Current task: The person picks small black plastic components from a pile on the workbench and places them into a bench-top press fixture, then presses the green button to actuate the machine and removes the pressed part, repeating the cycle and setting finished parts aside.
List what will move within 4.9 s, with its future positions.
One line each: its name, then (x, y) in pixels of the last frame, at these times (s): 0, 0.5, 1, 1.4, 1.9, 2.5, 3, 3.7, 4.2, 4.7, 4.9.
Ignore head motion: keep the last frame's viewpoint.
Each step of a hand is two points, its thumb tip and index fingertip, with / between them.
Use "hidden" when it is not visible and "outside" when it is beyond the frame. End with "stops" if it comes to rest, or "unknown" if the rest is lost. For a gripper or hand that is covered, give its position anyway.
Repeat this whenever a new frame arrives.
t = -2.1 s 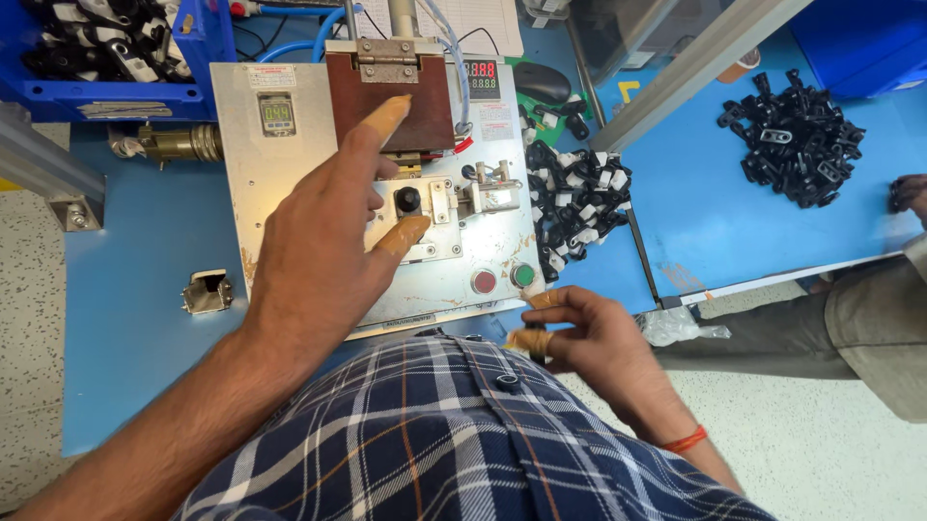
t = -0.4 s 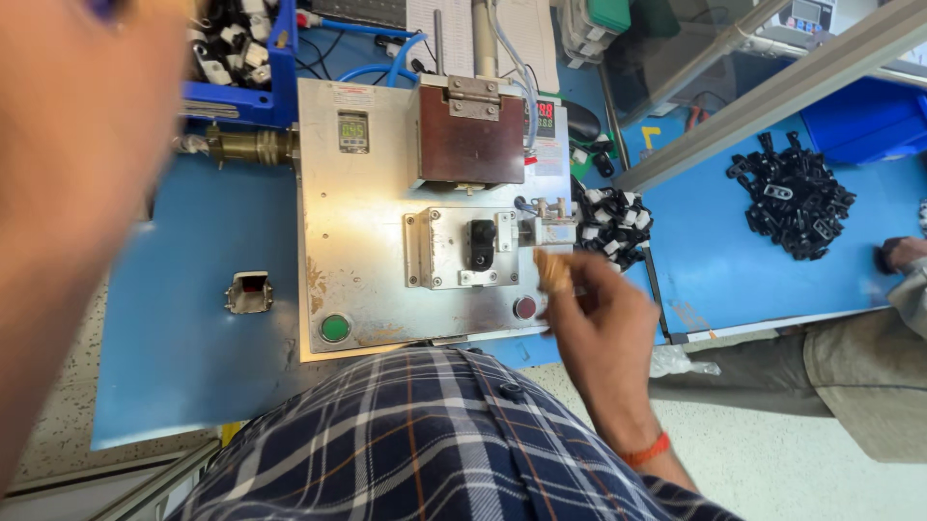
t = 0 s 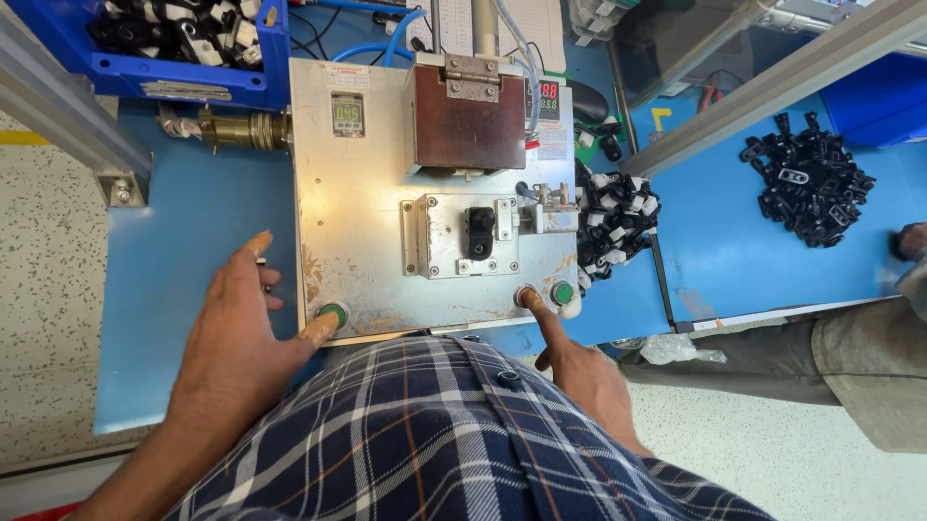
left hand: (336, 325)/(256, 242) (337, 330)/(263, 248) (335, 325)/(253, 250) (337, 290)/(259, 185) (407, 227)/(328, 102) (498, 215)/(444, 61) (512, 217)/(461, 60) (496, 222)/(471, 78) (503, 215)/(456, 94) (498, 213)/(452, 106) (495, 217)/(451, 110)
right hand: (503, 372)/(530, 295) (462, 235)/(483, 203) (460, 227)/(483, 203) (471, 227)/(486, 199) (474, 231)/(497, 202) (550, 368)/(576, 289) (594, 353)/(576, 291) (616, 311)/(638, 264) (601, 350)/(580, 284) (589, 350)/(576, 290) (596, 332)/(599, 271)

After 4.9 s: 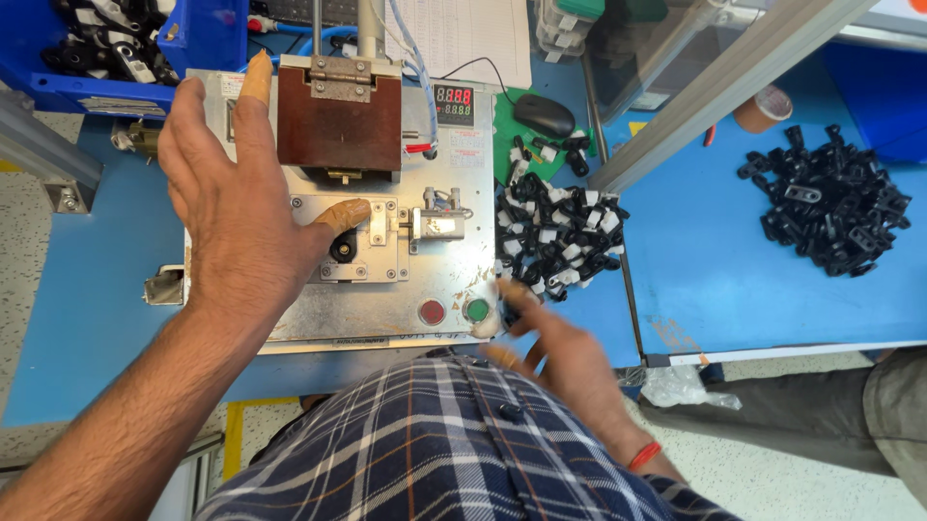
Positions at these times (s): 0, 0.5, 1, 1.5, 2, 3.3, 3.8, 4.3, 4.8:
black plastic component: (343, 245) (343, 245) (343, 245) (343, 245) (343, 240) (267, 164) hidden hidden hidden
black plastic component: hidden (554, 264) (535, 262) (497, 361) hidden (353, 264) (332, 234) stops
left hand: (353, 215)/(255, 91) (353, 217)/(262, 87) (358, 217)/(275, 77) (357, 223)/(328, 108) (325, 234)/(336, 138) (137, 123)/(88, 24) (44, 82)/outside (140, 91)/outside (281, 211)/(170, 31)
right hand: (494, 352)/(507, 283) (553, 287)/(562, 253) (527, 275)/(523, 246) (480, 370)/(462, 302) (453, 398)/(466, 313) (324, 253)/(344, 235) (275, 204)/(297, 190) (375, 323)/(432, 291) (376, 375)/(452, 299)

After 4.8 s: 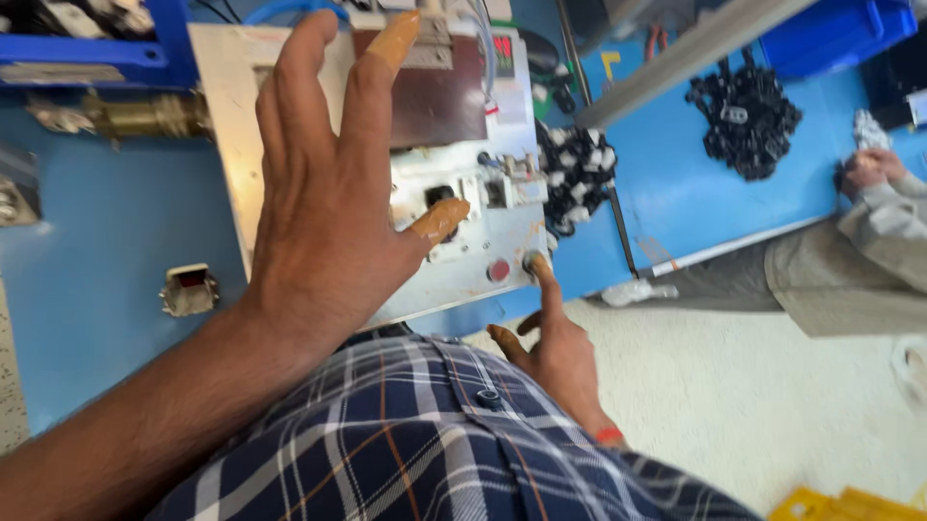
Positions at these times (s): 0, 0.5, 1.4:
left hand: (457, 212)/(394, 39) (490, 195)/(477, 41) (472, 194)/(405, 34)
right hand: (487, 338)/(543, 258) (507, 337)/(545, 257) (581, 272)/(606, 221)

